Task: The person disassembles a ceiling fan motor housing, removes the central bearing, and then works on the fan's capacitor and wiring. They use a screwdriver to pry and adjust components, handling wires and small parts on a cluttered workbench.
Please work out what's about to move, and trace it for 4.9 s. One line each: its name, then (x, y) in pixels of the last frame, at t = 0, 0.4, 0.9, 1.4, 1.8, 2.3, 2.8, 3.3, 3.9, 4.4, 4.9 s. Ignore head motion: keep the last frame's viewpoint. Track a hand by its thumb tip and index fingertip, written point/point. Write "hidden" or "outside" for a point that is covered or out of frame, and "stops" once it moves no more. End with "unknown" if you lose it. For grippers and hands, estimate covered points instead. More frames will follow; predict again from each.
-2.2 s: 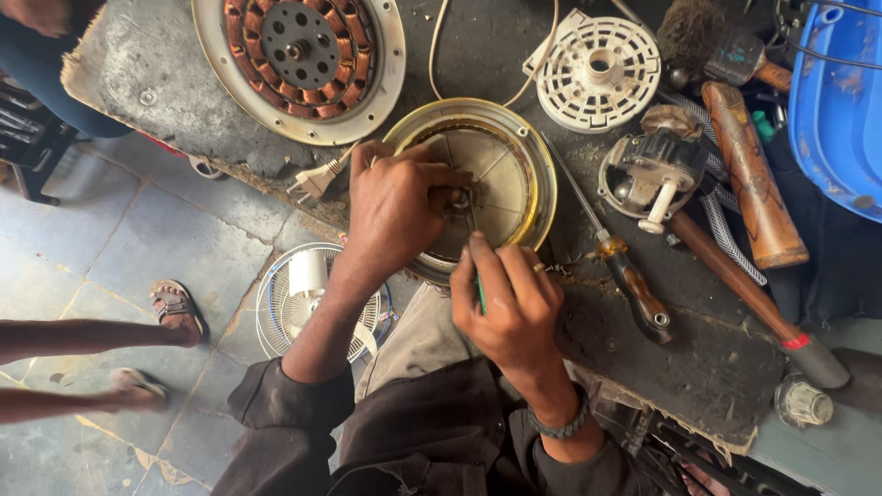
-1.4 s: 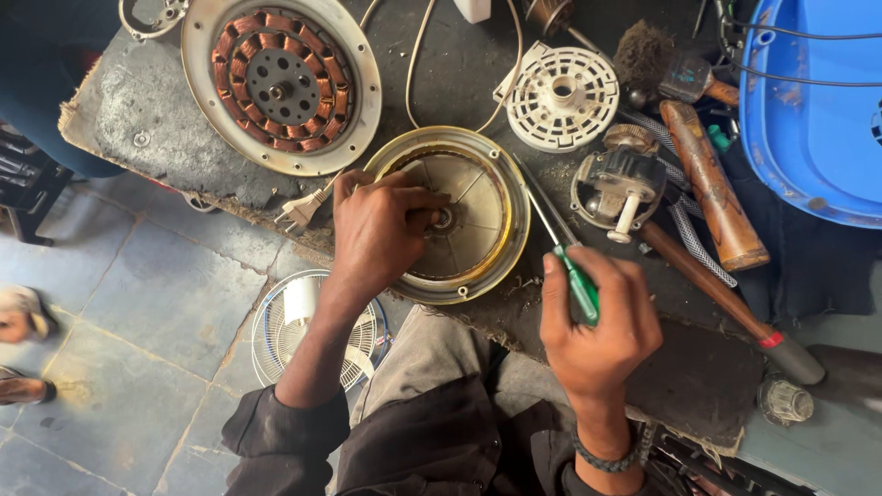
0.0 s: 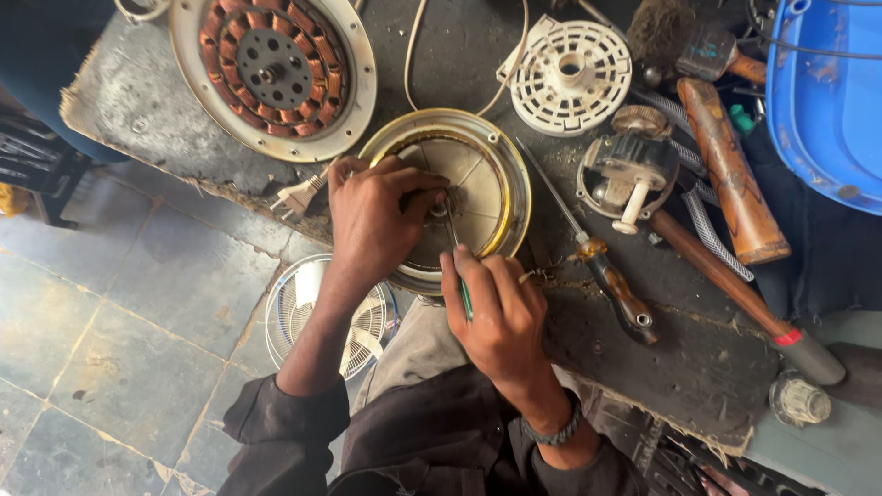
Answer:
green-handled screwdriver: (458, 262) (457, 260) (444, 278) (441, 282) (445, 267) (459, 279) (460, 277) (472, 275) (472, 282) (587, 247) (554, 181)
left hand: (437, 193)/(443, 188) (438, 196)/(442, 189) (436, 196)/(442, 186) (437, 194)/(443, 185) (437, 194)/(441, 185) (434, 195)/(440, 186) (430, 197)/(436, 188) (430, 198)/(437, 191) (430, 196)/(436, 187) (429, 189)/(439, 183) (435, 182)/(432, 172)
right hand: (448, 258)/(458, 252) (444, 256)/(454, 252) (434, 269)/(446, 269) (432, 269)/(441, 266) (432, 262)/(444, 262) (454, 265)/(464, 267) (460, 257)/(472, 259) (465, 259)/(477, 264) (460, 269)/(468, 264) (564, 248)/(588, 222) (574, 271)/(581, 261)

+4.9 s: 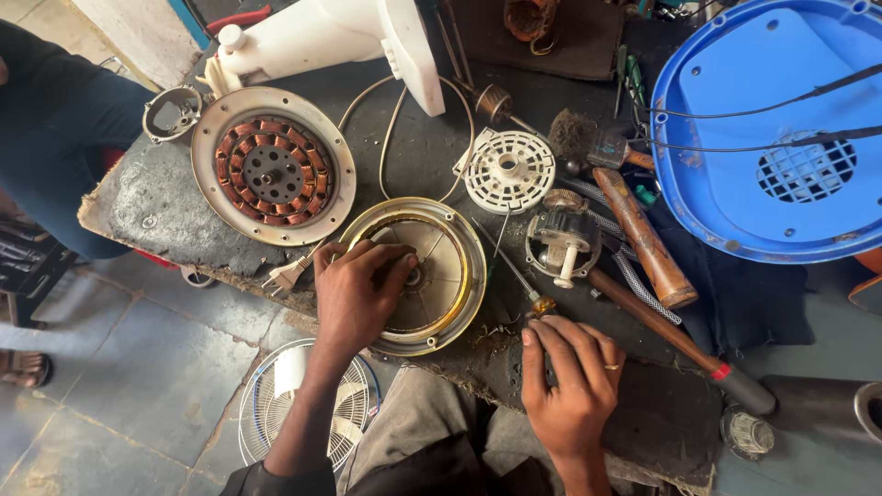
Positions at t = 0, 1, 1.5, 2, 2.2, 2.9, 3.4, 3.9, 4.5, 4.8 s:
left hand: (410, 260)/(407, 252) (408, 261)/(404, 255) (204, 135)/(145, 57) (183, 32)/outside (364, 134)/(350, 61) (206, 267)/(178, 26) (390, 222)/(421, 171) (439, 284)/(450, 263) (447, 291)/(452, 270) (446, 290)/(451, 270)

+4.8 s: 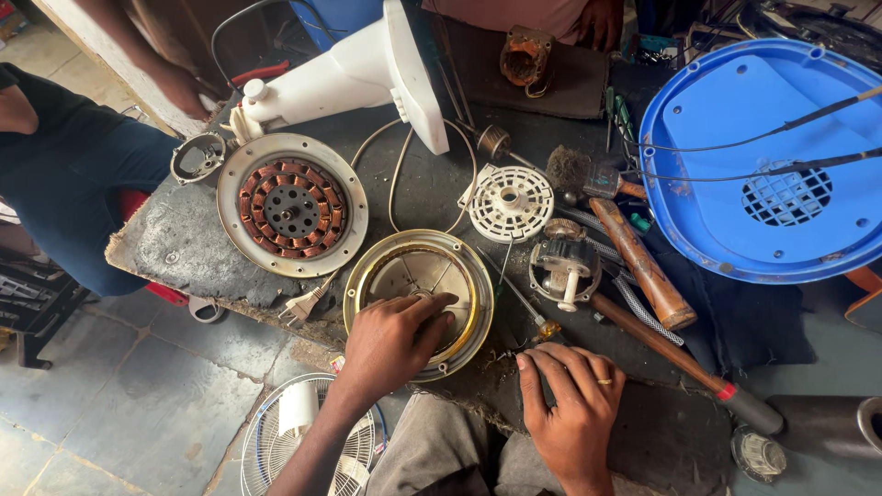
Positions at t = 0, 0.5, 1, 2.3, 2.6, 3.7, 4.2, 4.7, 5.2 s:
green-handled screwdriver: (502, 282) (502, 282) (502, 282) (502, 282) (502, 282) hidden (500, 329) (505, 332) (472, 337)
left hand: (446, 322)/(450, 303) (450, 314)/(453, 296) (432, 306)/(445, 284) (413, 305)/(420, 291) (412, 305)/(420, 292) (410, 302)/(419, 289) stops
right hand: (523, 360)/(529, 354) (526, 348)/(532, 345) (523, 351)/(530, 350) (480, 364)/(496, 325) (483, 360)/(496, 322) (479, 357)/(493, 327) (499, 343)/(515, 324) (507, 343)/(519, 331) (481, 348)/(496, 334)

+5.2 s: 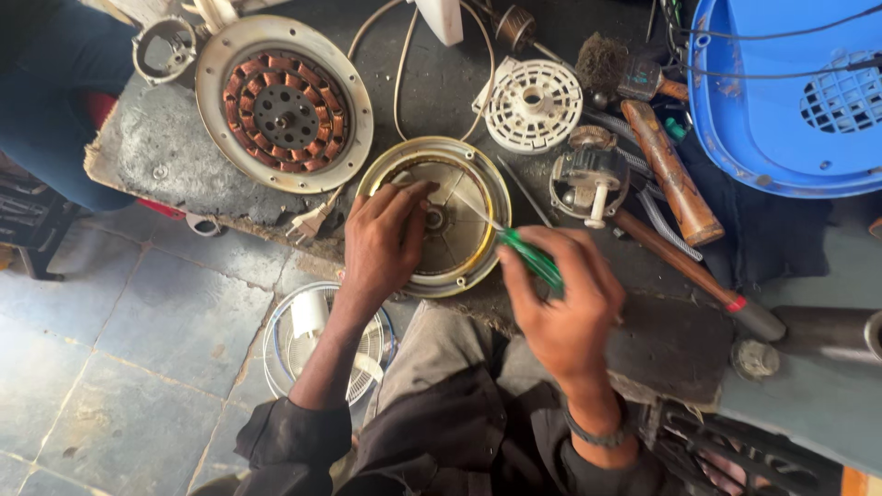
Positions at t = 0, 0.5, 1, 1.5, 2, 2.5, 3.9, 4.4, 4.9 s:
green-handled screwdriver: (506, 236) (480, 234) (469, 244) (474, 263) (470, 267) (471, 275) (569, 252) (575, 248) (579, 250)
left hand: (420, 207)/(432, 185) (419, 211)/(430, 188) (421, 216)/(434, 191) (430, 221)/(444, 206) (431, 218)/(443, 207) (432, 220)/(446, 208) (311, 168)/(281, 141) (415, 302)/(418, 250) (474, 299)/(454, 262)
right hand: (507, 249)/(524, 233) (476, 238)/(488, 223) (465, 252)/(478, 240) (468, 264)/(475, 254) (462, 272)/(466, 256) (465, 278)/(472, 268) (559, 276)/(560, 261) (564, 272)/(564, 255) (562, 273)/(565, 254)

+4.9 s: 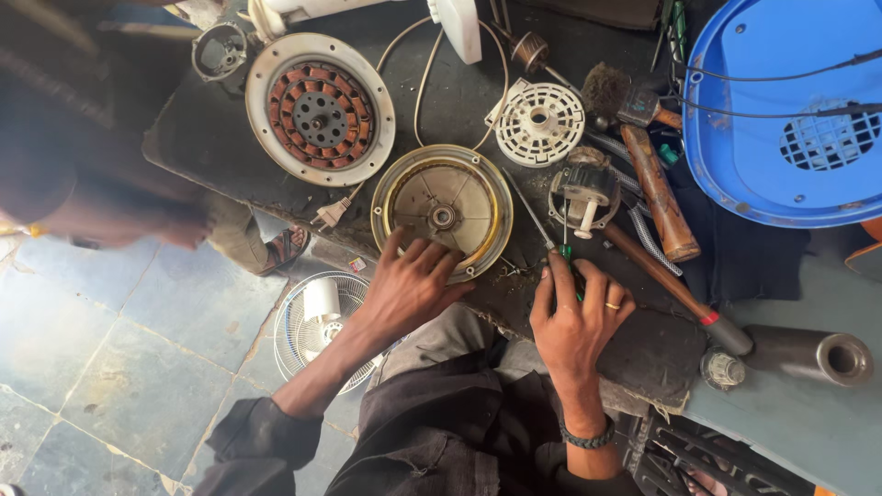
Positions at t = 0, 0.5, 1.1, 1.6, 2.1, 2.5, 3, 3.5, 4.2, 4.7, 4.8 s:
green-handled screwdriver: (565, 251) (563, 251) (564, 245) (559, 245) (560, 250) (558, 248) (552, 245) (554, 244) (550, 244) (508, 252) (507, 250)
gold-rimmed fan motor housing: (442, 214) (472, 165) (504, 101) (488, 110) stops
cream fan cover with copper stator and capacitor: (320, 110) (320, 110) (320, 110) (314, 107) (316, 117) (374, 183) (409, 241) (406, 238) (394, 228) (391, 219) (394, 218)
left hand: (470, 288)/(455, 254) (493, 240)/(477, 199) (506, 177)/(500, 134) (279, 35)/(274, 25) (295, 88)/(277, 90) (386, 189)/(362, 178) (421, 278)/(428, 277) (408, 281)/(381, 244) (379, 206)/(377, 186) (304, 169)/(331, 166) (315, 169)/(352, 173)
right hand: (549, 271)/(554, 255) (554, 276)/(552, 256) (549, 270)/(552, 253) (547, 267)/(549, 251) (548, 268)/(550, 254) (549, 269)/(550, 254) (539, 269)/(547, 254) (544, 267)/(551, 252) (540, 264)/(545, 251) (458, 281)/(489, 245) (426, 281)/(469, 224)

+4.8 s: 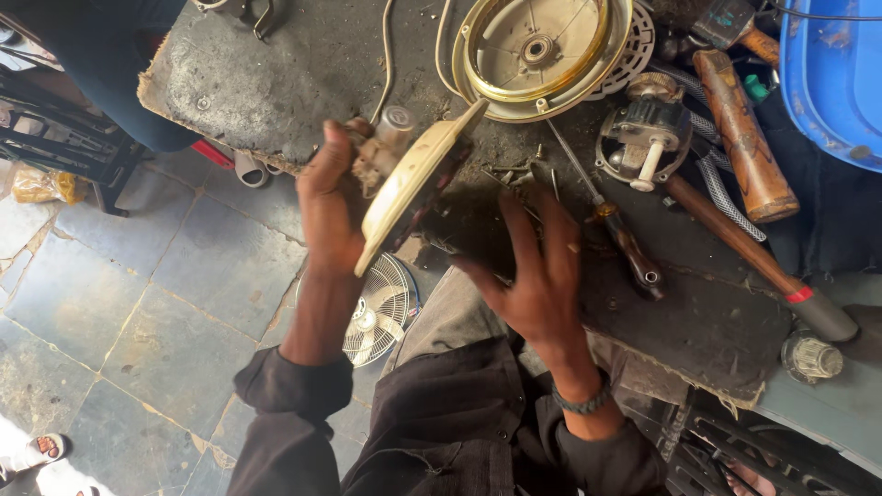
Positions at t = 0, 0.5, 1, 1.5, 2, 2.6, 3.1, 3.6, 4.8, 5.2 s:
cream fan cover with copper stator and capacitor: (416, 186) (382, 139) (414, 151) (414, 148) (419, 155) (417, 150) (430, 148) (430, 163) (443, 213) (427, 199)
left hand: (320, 125)/(366, 130) (285, 127)/(314, 66) (366, 150)/(375, 113) (404, 162)/(416, 130) (414, 166)/(429, 137) (416, 164)/(429, 139) (426, 175)/(435, 152) (402, 200)/(409, 184) (423, 275)/(435, 285) (407, 261)/(405, 265)
right hand: (455, 260)/(509, 192) (368, 236)/(442, 109) (382, 225)/(452, 106) (387, 231)/(472, 112) (378, 216)/(456, 118) (382, 209)/(466, 108) (408, 196)/(474, 110) (379, 220)/(430, 145) (466, 226)/(469, 170) (384, 271)/(469, 154)

